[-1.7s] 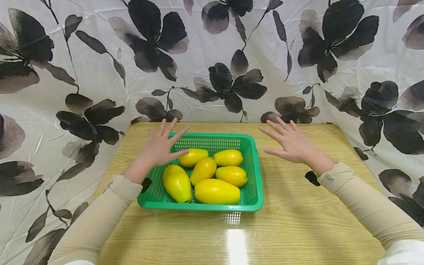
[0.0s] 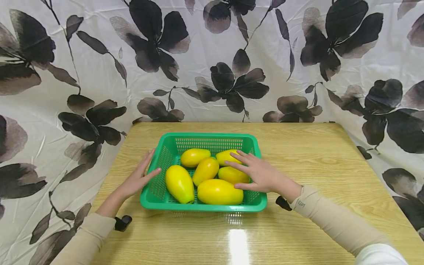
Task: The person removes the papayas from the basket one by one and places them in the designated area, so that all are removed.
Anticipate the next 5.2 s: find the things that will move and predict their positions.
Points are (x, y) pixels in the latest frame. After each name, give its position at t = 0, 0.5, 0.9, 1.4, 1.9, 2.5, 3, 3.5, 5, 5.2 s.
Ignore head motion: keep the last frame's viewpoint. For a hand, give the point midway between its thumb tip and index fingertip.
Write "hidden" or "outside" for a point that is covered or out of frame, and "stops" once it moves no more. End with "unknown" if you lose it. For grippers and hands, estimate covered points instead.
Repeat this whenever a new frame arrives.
large yellow papaya: (220, 192) (220, 192) (220, 192) (218, 192) (218, 192) (219, 193) (219, 190) (223, 187) (256, 156) (262, 151)
right hand: (224, 173) (215, 183) (208, 189) (205, 192) (204, 193) (206, 190) (208, 186) (213, 182) (245, 152) (252, 146)

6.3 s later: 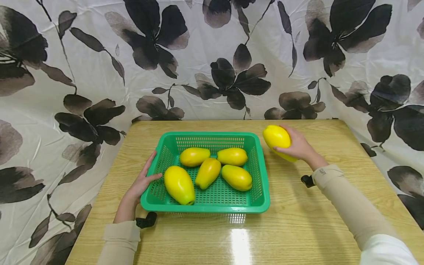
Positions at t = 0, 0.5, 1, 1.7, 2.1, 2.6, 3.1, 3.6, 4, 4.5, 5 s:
large yellow papaya: (280, 142) (276, 149) (275, 151) (275, 153) stops

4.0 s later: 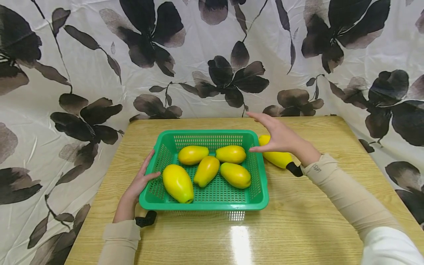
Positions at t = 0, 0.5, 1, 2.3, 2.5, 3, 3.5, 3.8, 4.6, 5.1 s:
right hand: (243, 132) (227, 133) (209, 137) (191, 159) (190, 163) (190, 170) (191, 179) (192, 182) (192, 179) (191, 171)

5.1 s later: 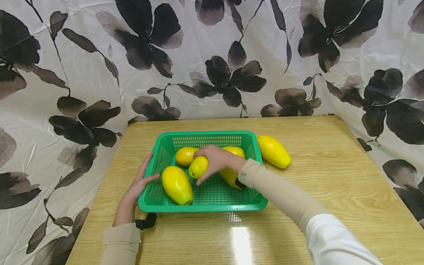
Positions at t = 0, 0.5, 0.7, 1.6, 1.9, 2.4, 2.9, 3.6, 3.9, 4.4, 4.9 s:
small yellow papaya: (201, 166) (205, 164) (207, 162) (212, 143) (219, 141) (233, 139) (250, 141) (276, 139) (287, 140) (296, 143) (301, 144)
left hand: (150, 163) (152, 168) (152, 168) (152, 153) (151, 153) (152, 153) (152, 157) stops
right hand: (190, 172) (194, 170) (195, 168) (200, 148) (207, 146) (221, 143) (237, 145) (261, 141) (273, 142) (281, 145) (287, 144)

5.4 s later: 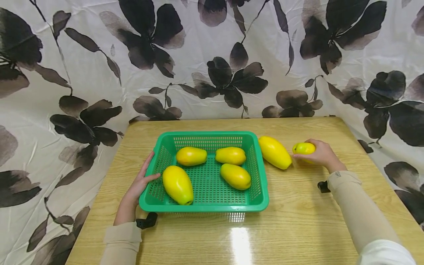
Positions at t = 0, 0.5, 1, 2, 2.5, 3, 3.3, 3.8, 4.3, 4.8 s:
right hand: (292, 149) (290, 151) (290, 153) (290, 155) (292, 154) (293, 149) (292, 146) (284, 143) (270, 139) (252, 135)

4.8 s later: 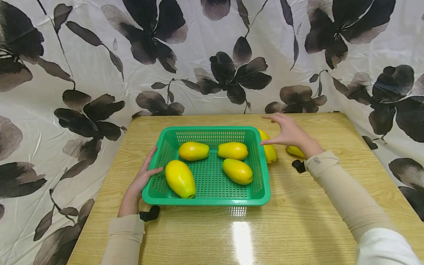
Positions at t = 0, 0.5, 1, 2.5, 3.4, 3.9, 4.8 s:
small yellow papaya: (233, 151) (233, 151) (233, 151) (233, 151) (229, 154) (228, 154) (224, 138)
right hand: (255, 130) (238, 127) (221, 132) (216, 143) (215, 153) (215, 155) (212, 140)

